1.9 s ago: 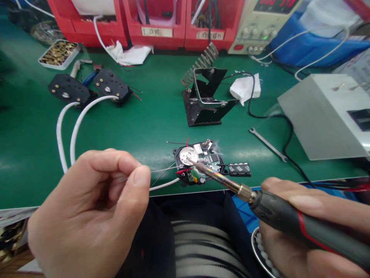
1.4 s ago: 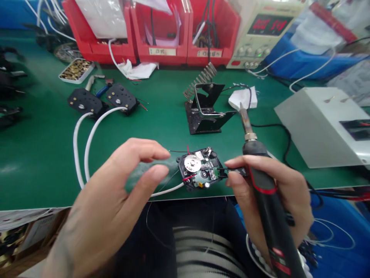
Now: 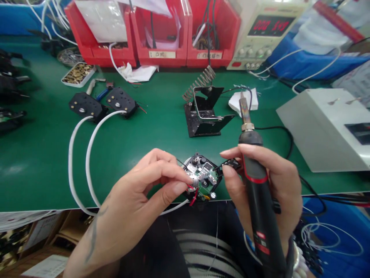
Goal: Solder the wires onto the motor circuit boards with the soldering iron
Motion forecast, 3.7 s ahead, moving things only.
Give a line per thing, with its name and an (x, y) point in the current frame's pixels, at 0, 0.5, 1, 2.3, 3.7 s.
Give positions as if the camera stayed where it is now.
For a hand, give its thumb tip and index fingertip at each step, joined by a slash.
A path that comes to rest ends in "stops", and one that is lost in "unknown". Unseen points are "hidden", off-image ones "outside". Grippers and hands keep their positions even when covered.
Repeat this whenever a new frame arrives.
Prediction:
black and red soldering iron: (257, 181) (315, 179) (296, 229) hidden (292, 202)
left hand: (184, 178)/(192, 186) (181, 186)/(184, 195) (183, 184)/(185, 191) (183, 187)/(184, 195) (182, 170)/(181, 175)
right hand: (223, 171)/(241, 145) (280, 208)/(322, 162) outside/(321, 218) unknown

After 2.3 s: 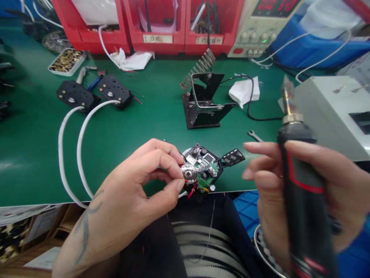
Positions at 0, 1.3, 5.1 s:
black and red soldering iron: hidden (297, 191) (252, 164)
black motor circuit board with white cable: (200, 169) (198, 167) outside
left hand: (180, 178)/(181, 186) (179, 161)/(177, 166) (83, 88)/(68, 74)

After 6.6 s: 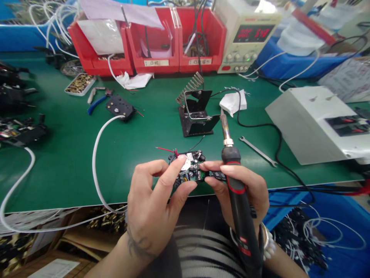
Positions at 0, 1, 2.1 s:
left hand: (188, 178)/(183, 157) (185, 183)/(192, 185) (180, 170)/(190, 161)

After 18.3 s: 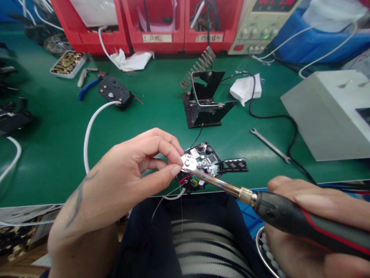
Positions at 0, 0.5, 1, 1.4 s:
black and red soldering iron: (286, 216) (290, 201) (294, 184) (271, 180)
left hand: (174, 166)/(180, 172) (175, 167)/(182, 173) (175, 167)/(182, 173) (172, 158)/(176, 162)

